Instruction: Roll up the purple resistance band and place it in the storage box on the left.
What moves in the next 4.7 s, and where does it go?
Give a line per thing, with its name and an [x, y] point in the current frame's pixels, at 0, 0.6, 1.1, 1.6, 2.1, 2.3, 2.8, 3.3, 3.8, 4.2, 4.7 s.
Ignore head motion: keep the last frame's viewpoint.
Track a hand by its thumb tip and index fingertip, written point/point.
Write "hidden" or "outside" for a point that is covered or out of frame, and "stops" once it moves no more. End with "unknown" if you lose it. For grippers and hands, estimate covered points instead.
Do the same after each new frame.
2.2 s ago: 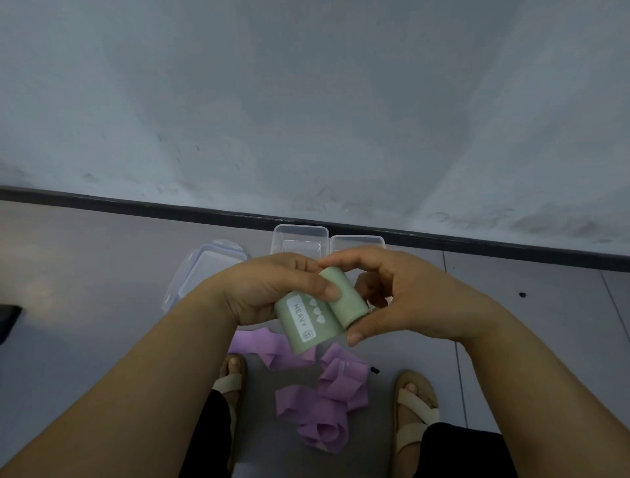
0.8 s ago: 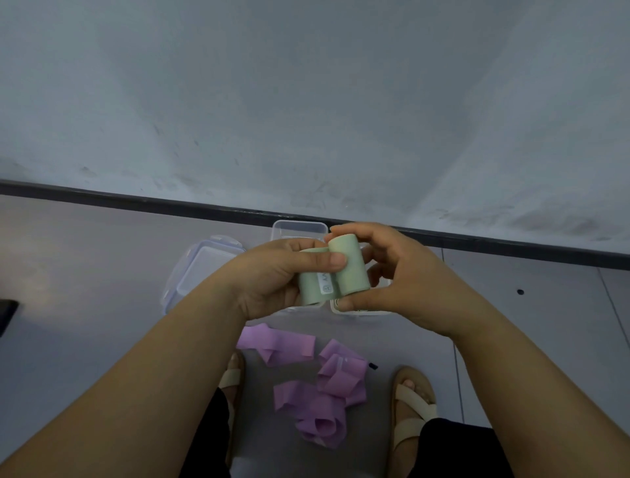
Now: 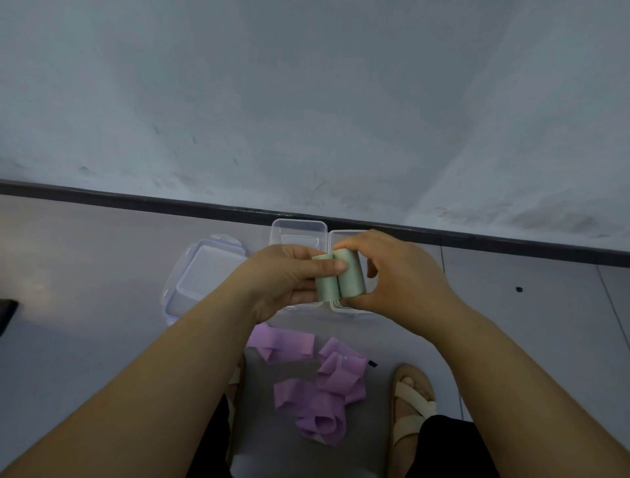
green resistance band: [344, 275] [347, 260] [351, 264] [346, 265] [351, 264] [345, 266] [345, 268] [360, 281] [401, 297] [413, 295] [381, 284]
left hand: [345, 268]/[345, 266] [356, 258]/[358, 255] [343, 257]/[350, 258] [347, 263]/[346, 257] [348, 259]/[353, 258] [355, 265]/[359, 259] [354, 284]/[341, 260] [367, 296]/[358, 269] [361, 308]/[362, 298] [351, 309]/[353, 301] [345, 306]/[352, 306]
right hand: [334, 296]/[326, 252] [337, 302]/[328, 230] [338, 288]/[334, 243] [329, 294]/[327, 236] [340, 288]/[336, 236] [333, 285]/[334, 244] [349, 262]/[346, 247] [355, 284]/[356, 272] [403, 294]/[408, 282] [414, 294]/[417, 285] [378, 288]/[379, 278]

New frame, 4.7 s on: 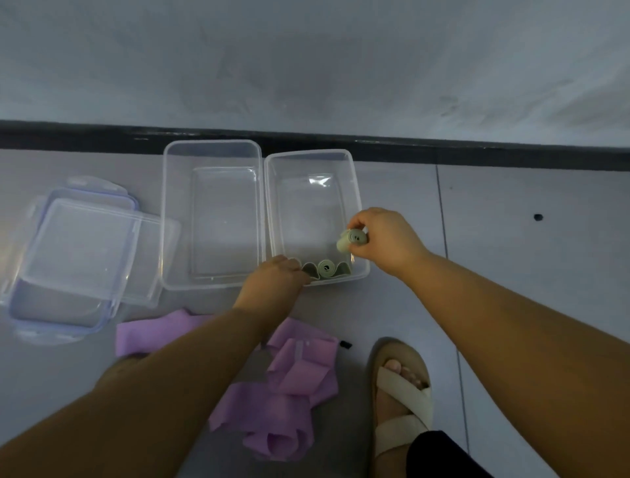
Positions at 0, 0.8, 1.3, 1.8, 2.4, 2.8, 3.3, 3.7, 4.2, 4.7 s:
green resistance band: [352, 239] [341, 255] [339, 254] [339, 254] [340, 253] [346, 257] stops
purple resistance band: [302, 360] [302, 360] [302, 360] [302, 360] [302, 360] [299, 360] [289, 363] [291, 354] [266, 361] hidden
left hand: [299, 278]/[311, 274] [284, 298]/[299, 294] [289, 291]/[300, 289] [299, 270]/[314, 266] [277, 267]/[285, 265] [252, 341]/[246, 316] [279, 364]/[279, 336] [280, 379]/[278, 346] [228, 352]/[223, 363] unknown
right hand: [349, 244]/[349, 227] [353, 247]/[338, 242] [348, 247]/[343, 235] [349, 244]/[339, 232] [344, 246]/[339, 237] [297, 336]/[302, 324] [291, 352]/[296, 343] [291, 371]/[293, 375] [291, 387]/[304, 384] unknown

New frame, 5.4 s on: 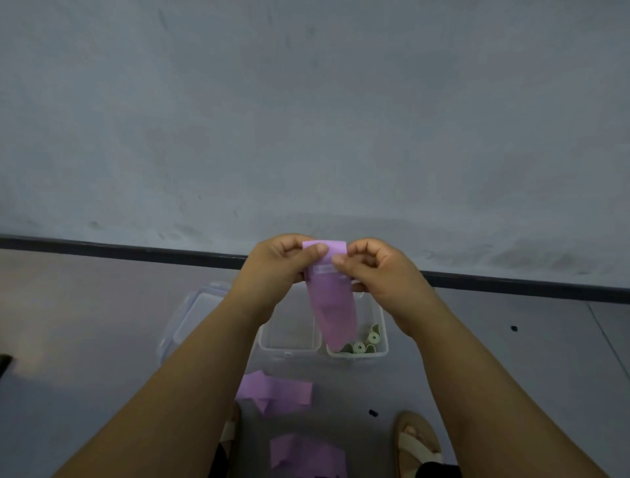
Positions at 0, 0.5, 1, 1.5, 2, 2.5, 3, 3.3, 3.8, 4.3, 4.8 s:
purple resistance band: [331, 291] [328, 276] [319, 269] [329, 259] [337, 262] [329, 264] [340, 268] [333, 268] [323, 276] [331, 273] [326, 275]
left hand: [323, 248]/[327, 252] [329, 250]/[333, 249] [314, 226]/[325, 234] [325, 246]/[328, 244] [325, 226]/[329, 224] [327, 227]/[330, 230] [327, 229]/[332, 231] [321, 234]/[339, 233] [331, 241]/[333, 237] [331, 243]/[333, 239] [334, 248]/[335, 241]
right hand: [334, 254]/[337, 256] [335, 249]/[335, 244] [336, 238]/[329, 240] [350, 226]/[341, 224] [351, 221]/[347, 229] [346, 231]/[345, 229] [353, 232]/[345, 224] [351, 233]/[343, 229] [341, 242]/[331, 229] [338, 239]/[335, 236] [336, 247]/[335, 238]

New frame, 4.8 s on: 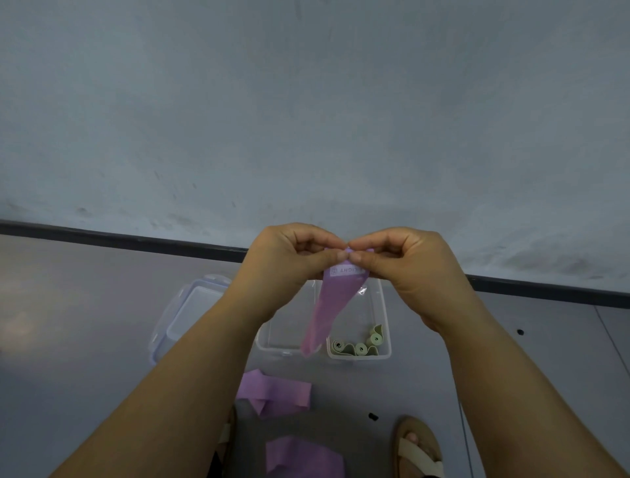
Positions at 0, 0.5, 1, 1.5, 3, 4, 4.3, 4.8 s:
purple resistance band: [339, 290] [338, 285] [344, 285] [332, 286] [345, 280] [335, 270] [321, 295] [324, 312]
left hand: [346, 255]/[348, 247] [342, 247]/[344, 240] [345, 253]/[348, 242] [344, 247]/[345, 237] [343, 243]/[346, 236] [339, 242]/[345, 237] [327, 273]/[343, 270] [340, 288]/[346, 293]
right hand: [348, 254]/[348, 245] [348, 246]/[342, 241] [349, 251]/[347, 240] [346, 240]/[344, 233] [350, 247]/[352, 234] [347, 247]/[349, 236] [332, 315]/[312, 247] [335, 336]/[317, 276]

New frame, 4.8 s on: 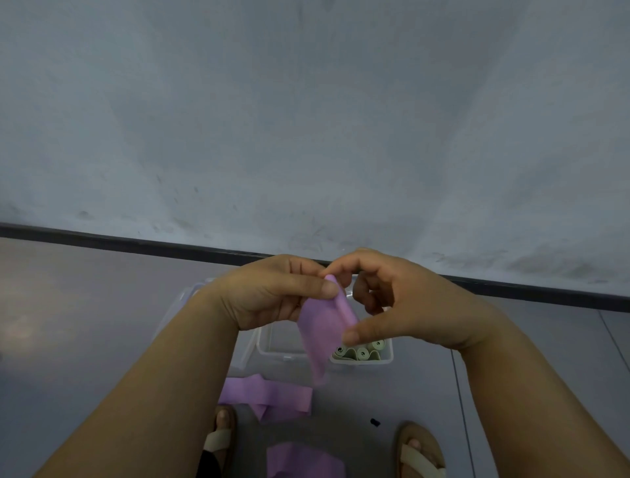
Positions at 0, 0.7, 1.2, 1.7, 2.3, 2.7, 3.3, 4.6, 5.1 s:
purple resistance band: [326, 319] [334, 318] [333, 324] [328, 273] [342, 274] [346, 273] [341, 269] [346, 266] [330, 299]
left hand: [343, 296]/[349, 300] [347, 293]/[350, 305] [354, 296]/[356, 303] [330, 244]/[343, 250] [337, 246]/[344, 236] [335, 251]/[340, 231] [338, 249]/[341, 231] [336, 248]/[338, 224] [347, 280]/[353, 283]
right hand: [338, 344]/[319, 283] [348, 341]/[330, 285] [343, 335]/[325, 284] [350, 248]/[340, 244] [355, 245]/[358, 233] [353, 239]/[347, 233] [353, 242]/[349, 222] [356, 241]/[355, 232] [345, 312]/[321, 239]

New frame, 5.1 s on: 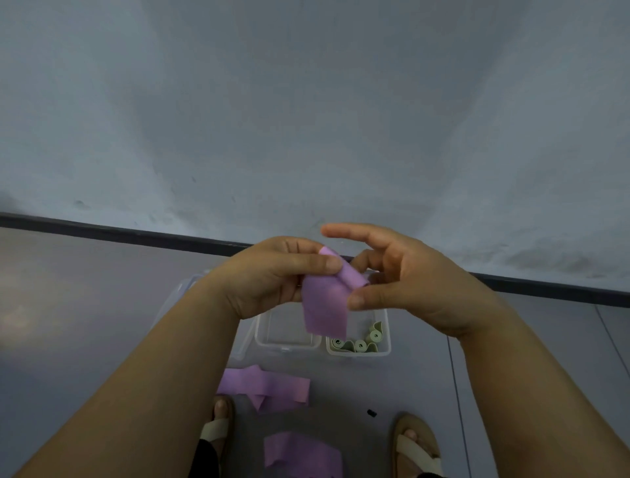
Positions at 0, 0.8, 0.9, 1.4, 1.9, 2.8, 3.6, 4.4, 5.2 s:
purple resistance band: [330, 291] [342, 288] [341, 284] [327, 294] [325, 295] [331, 300] [342, 258] [347, 257] [339, 257]
left hand: [348, 271]/[354, 274] [353, 286]/[356, 289] [349, 279]/[354, 287] [360, 280]/[352, 286] [351, 273]/[347, 286] [347, 279]/[350, 290] [334, 232]/[346, 227] [335, 242]/[337, 219] [337, 242]/[336, 222]
right hand: [345, 304]/[322, 229] [368, 305]/[336, 247] [368, 309]/[339, 248] [344, 319]/[332, 256] [343, 327]/[325, 256] [340, 327]/[329, 262] [352, 230]/[352, 217] [352, 230]/[351, 220] [351, 231]/[347, 225]

